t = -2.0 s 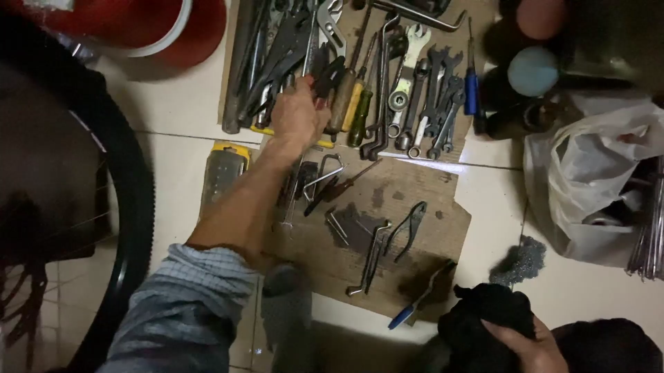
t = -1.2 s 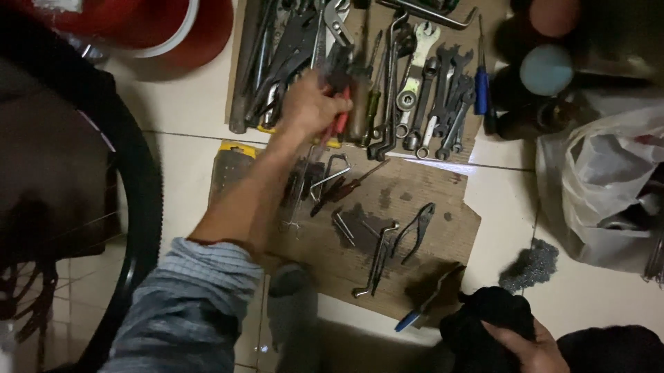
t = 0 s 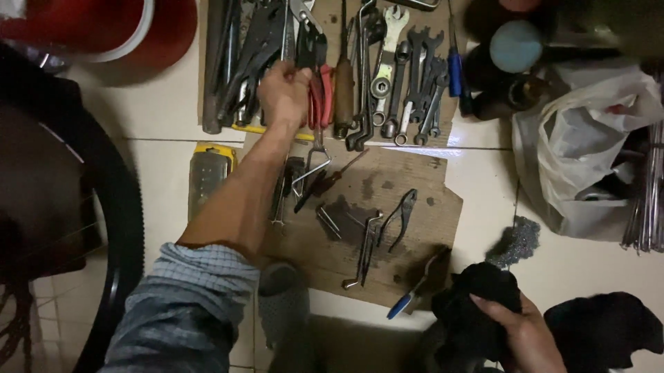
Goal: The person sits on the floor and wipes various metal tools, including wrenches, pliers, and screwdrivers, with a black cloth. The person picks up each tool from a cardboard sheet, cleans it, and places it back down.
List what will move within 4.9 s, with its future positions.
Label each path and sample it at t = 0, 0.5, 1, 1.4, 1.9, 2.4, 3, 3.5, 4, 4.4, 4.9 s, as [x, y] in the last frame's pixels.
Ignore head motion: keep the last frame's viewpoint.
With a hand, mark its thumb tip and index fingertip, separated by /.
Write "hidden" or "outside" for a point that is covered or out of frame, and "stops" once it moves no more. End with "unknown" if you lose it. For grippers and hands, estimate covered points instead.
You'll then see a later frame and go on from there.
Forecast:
black wiping cloth: [475, 309] [471, 307] [469, 313] [460, 308] [459, 274] [440, 225] [468, 224] [463, 234] [458, 273] [465, 277] [467, 283]
small brown-handled screwdriver: [337, 173] [337, 173] [337, 173] [340, 175] [368, 190] [395, 218] [431, 256] [423, 246] [370, 143] [336, 77] [344, 62]
left hand: [306, 70]/[296, 63] [359, 138]/[329, 116] [301, 135]/[294, 116] [337, 195]/[324, 182] [369, 208]/[366, 210] [410, 262]/[405, 263] [430, 267]/[429, 262] [415, 261]/[423, 256] [320, 123]/[313, 118] [345, 94]/[338, 98] [350, 103]/[349, 80]
right hand: [476, 296]/[474, 283] [473, 294]/[472, 284] [466, 299]/[468, 289] [460, 297]/[462, 284] [465, 268]/[464, 257] [436, 205]/[447, 187] [464, 200]/[470, 191] [472, 211]/[472, 210] [459, 252]/[457, 251] [467, 257]/[465, 256] [472, 263]/[470, 265]

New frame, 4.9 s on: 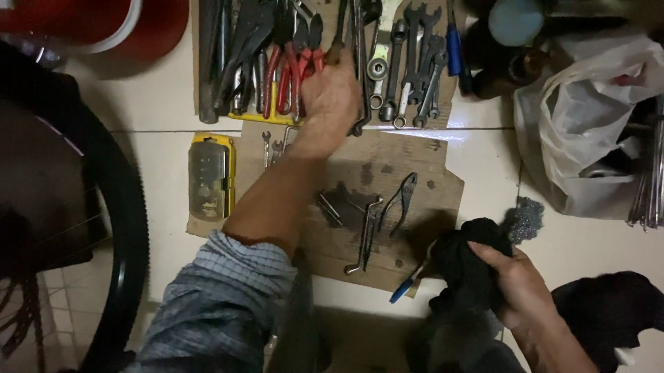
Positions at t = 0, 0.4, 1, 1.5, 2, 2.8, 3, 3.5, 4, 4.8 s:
black wiping cloth: [467, 264] [465, 269] [466, 269] [467, 267] [457, 252] [439, 258] [430, 252] [389, 250] [392, 244] [442, 207]
small brown-handled screwdriver: [337, 44] [351, 72] hidden hidden hidden hidden hidden hidden hidden hidden
offset ring wrench: [364, 234] [364, 234] [364, 234] [364, 234] [364, 227] [364, 237] [364, 234] hidden hidden [413, 221]
left hand: [345, 86]/[343, 62] [360, 128]/[355, 98] [349, 128]/[367, 91] [369, 140]/[371, 126] [373, 251]/[351, 251] [375, 251]/[369, 244] [372, 249]/[366, 241] [383, 256]/[385, 263] [382, 245]/[377, 265] [395, 264]/[396, 235]
right hand: [472, 243]/[471, 246] [467, 249]/[463, 252] [467, 252]/[461, 252] [475, 246]/[473, 251] [465, 236]/[467, 225] [433, 234]/[444, 230] [431, 227]/[441, 222] [377, 237]/[381, 227] [378, 214]/[387, 212] [447, 170]/[441, 178]

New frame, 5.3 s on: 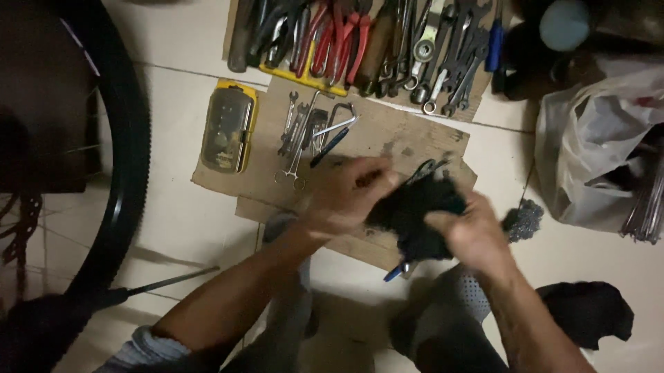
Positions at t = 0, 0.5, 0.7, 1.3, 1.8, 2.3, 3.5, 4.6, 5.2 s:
black wiping cloth: [419, 216] [409, 246] [443, 236] [416, 252] [464, 221] [412, 209] [507, 162] [474, 220] [457, 206]
offset ring wrench: [371, 179] [393, 197] [400, 198] [407, 176] [434, 170] [444, 171] [448, 175] [408, 186] [418, 175]
left hand: [402, 176]/[393, 170] [396, 168]/[389, 183] [380, 154]/[390, 181] [418, 188]/[419, 202] [427, 184]/[425, 202] [404, 133]/[431, 170] [439, 179]/[460, 177] [408, 137]/[468, 170] [407, 192]/[413, 208]
right hand: [427, 209]/[432, 200] [409, 256]/[414, 232] [436, 246]/[445, 213] [417, 268]/[421, 228] [469, 227]/[488, 195] [391, 233]/[408, 188] [500, 156]/[516, 151] [451, 225]/[470, 201] [440, 206]/[462, 185]

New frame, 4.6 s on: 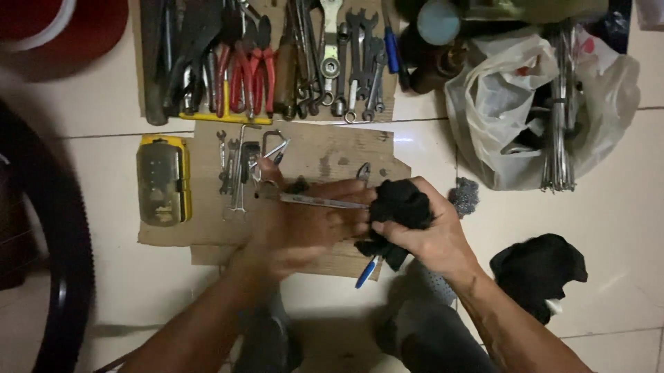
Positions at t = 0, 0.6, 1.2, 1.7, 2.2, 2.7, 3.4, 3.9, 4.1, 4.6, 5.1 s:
black wiping cloth: [396, 216] [375, 207] [401, 181] [417, 221] [433, 246] [435, 251] [429, 240] [427, 243] [427, 244] [430, 228] [407, 217]
offset ring wrench: [322, 202] [340, 186] [363, 203] [326, 135] [313, 60] [309, 47] [305, 68] stops
dark metal slip-joint pliers: [363, 174] [363, 174] [363, 174] [363, 174] [363, 174] [363, 174] [363, 174] [363, 174] [363, 174] [360, 188] [372, 208]
left hand: [305, 159]/[370, 173] [336, 204]/[349, 216] [363, 239]/[364, 226] [332, 152]/[344, 154] [329, 88]/[330, 86] [333, 103]/[324, 67] [361, 213]/[343, 198] [352, 197]/[340, 214] [331, 194]/[324, 195] [365, 196]/[351, 219] [382, 214]/[373, 206]
right hand: [378, 225]/[388, 199] [360, 211]/[376, 186] [387, 174]/[402, 161] [433, 187]/[422, 188] [446, 213]/[435, 215] [451, 219]/[435, 219] [448, 209]/[440, 210] [444, 210]/[437, 212] [446, 212]/[437, 213] [440, 203]/[442, 200] [378, 225]/[391, 204]

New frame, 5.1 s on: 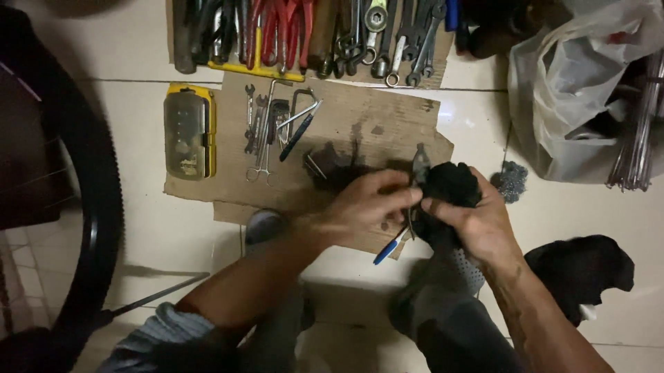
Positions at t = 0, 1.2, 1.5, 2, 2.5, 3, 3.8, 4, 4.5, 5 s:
black wiping cloth: [446, 199] [404, 198] [416, 202] [433, 173] [477, 162] [460, 207] [473, 216] [474, 217] [473, 219] [469, 222]
dark metal slip-joint pliers: [417, 186] [374, 160] [369, 165] [390, 186] [402, 186] [293, 94] [273, 3] outside outside [294, 7]
left hand: [419, 193]/[408, 183] [389, 161]/[395, 157] [390, 171]/[386, 175] [399, 196]/[400, 202] [409, 191]/[412, 186] [318, 108]/[310, 90] [284, 24]/[275, 5] [304, 6]/outside [309, 3]/outside [290, 41]/[270, 12]
right hand: [412, 205]/[429, 183] [397, 222]/[405, 174] [400, 219]/[409, 182] [412, 177]/[431, 142] [459, 147]/[475, 138] [460, 187]/[465, 174] [475, 196]/[478, 186] [476, 197]/[479, 189] [476, 200]/[479, 191] [471, 203]/[473, 195]

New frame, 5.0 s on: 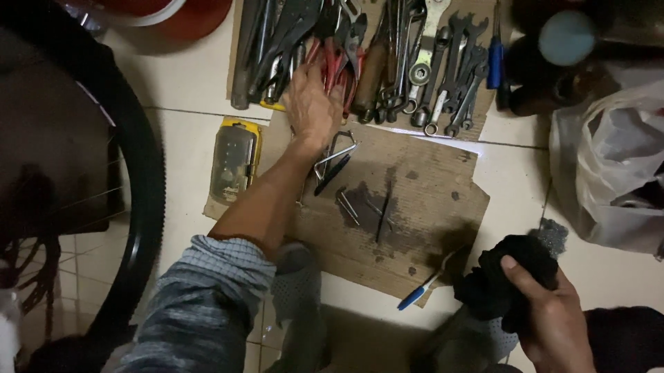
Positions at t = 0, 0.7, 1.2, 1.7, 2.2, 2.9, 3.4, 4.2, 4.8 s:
black wiping cloth: [504, 280] [507, 276] [503, 282] [493, 278] [480, 282] [467, 272] [451, 230] [496, 215] [455, 234]
small thin hex key: [379, 212] [379, 212] [379, 212] [379, 212] [379, 212] [340, 197] [412, 242] [435, 257] hidden
left hand: [337, 88]/[322, 62] [358, 209]/[353, 200] [387, 241]/[369, 238] [376, 219]/[372, 213] [367, 192]/[363, 190] [341, 199]/[337, 202] [416, 250]/[419, 248] [425, 268]/[423, 262] [424, 236]/[418, 219]
right hand: [507, 261]/[509, 251] [510, 257]/[515, 250] [509, 260]/[513, 258] [494, 260]/[506, 259] [485, 263]/[485, 261] [470, 249]/[478, 247] [421, 232]/[439, 214] [483, 191]/[494, 185] [429, 230]/[442, 225]

